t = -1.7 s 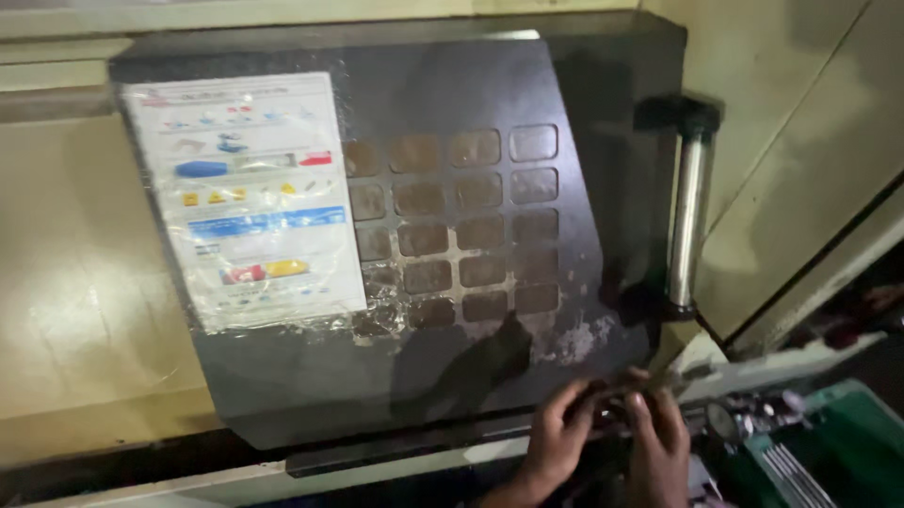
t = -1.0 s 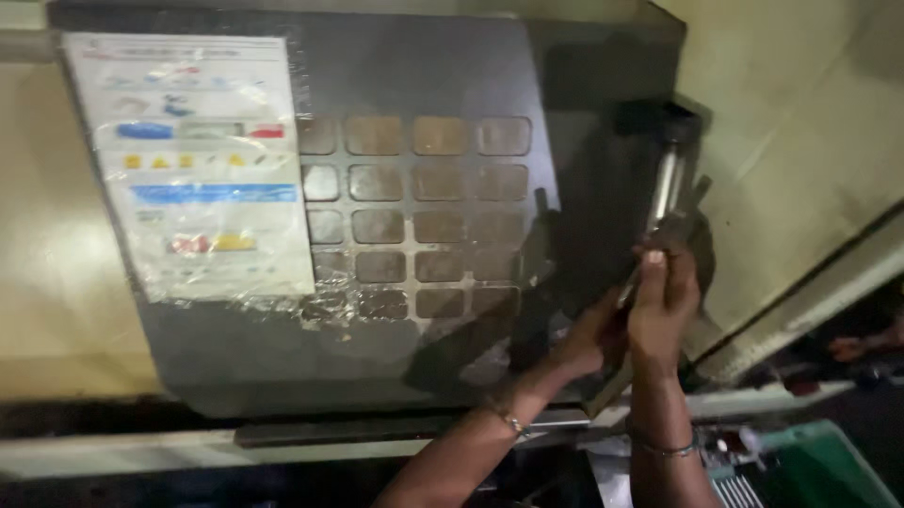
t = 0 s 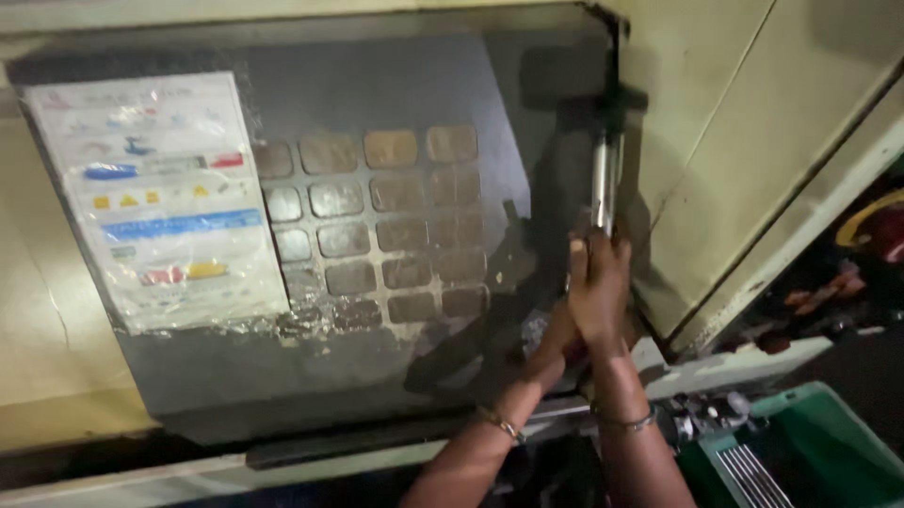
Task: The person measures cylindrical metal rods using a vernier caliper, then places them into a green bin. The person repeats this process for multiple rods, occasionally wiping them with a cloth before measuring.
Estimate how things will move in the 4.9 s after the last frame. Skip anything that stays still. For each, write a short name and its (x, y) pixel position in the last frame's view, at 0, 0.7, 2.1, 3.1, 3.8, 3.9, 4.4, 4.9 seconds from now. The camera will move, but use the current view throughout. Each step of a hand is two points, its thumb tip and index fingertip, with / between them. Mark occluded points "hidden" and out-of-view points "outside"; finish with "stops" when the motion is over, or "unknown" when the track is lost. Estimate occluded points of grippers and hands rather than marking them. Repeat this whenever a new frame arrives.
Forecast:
thin metal rod: (596, 228) (593, 231) (661, 282) (618, 266) stops
left hand: (602, 317)/(604, 300) (602, 311)/(605, 299) (602, 286)/(605, 276) (609, 196)/(609, 199) stops
right hand: (578, 245)/(580, 235) (577, 250)/(586, 228) (672, 279)/(649, 253) (616, 278)/(617, 274) (617, 277)/(617, 276) (616, 277)/(618, 275) (613, 277)/(612, 280) (614, 276)/(610, 280)

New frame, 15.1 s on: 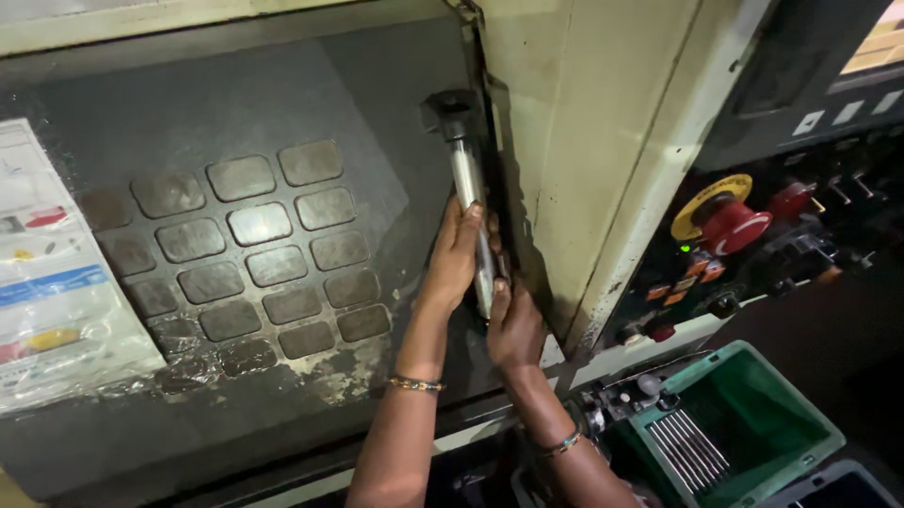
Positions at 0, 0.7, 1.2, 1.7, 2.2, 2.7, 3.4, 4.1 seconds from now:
grey sliding machine door with steel handle: (212, 281) (205, 283) (202, 284) (197, 276) (199, 285) (204, 286) (213, 301) (204, 300)
left hand: (477, 209)/(487, 205) (473, 204)/(479, 205) (479, 206)/(486, 212) (465, 201)/(473, 198) (467, 206)/(475, 204) (479, 213)/(482, 216) (485, 225)/(491, 225) (482, 222)/(485, 224)

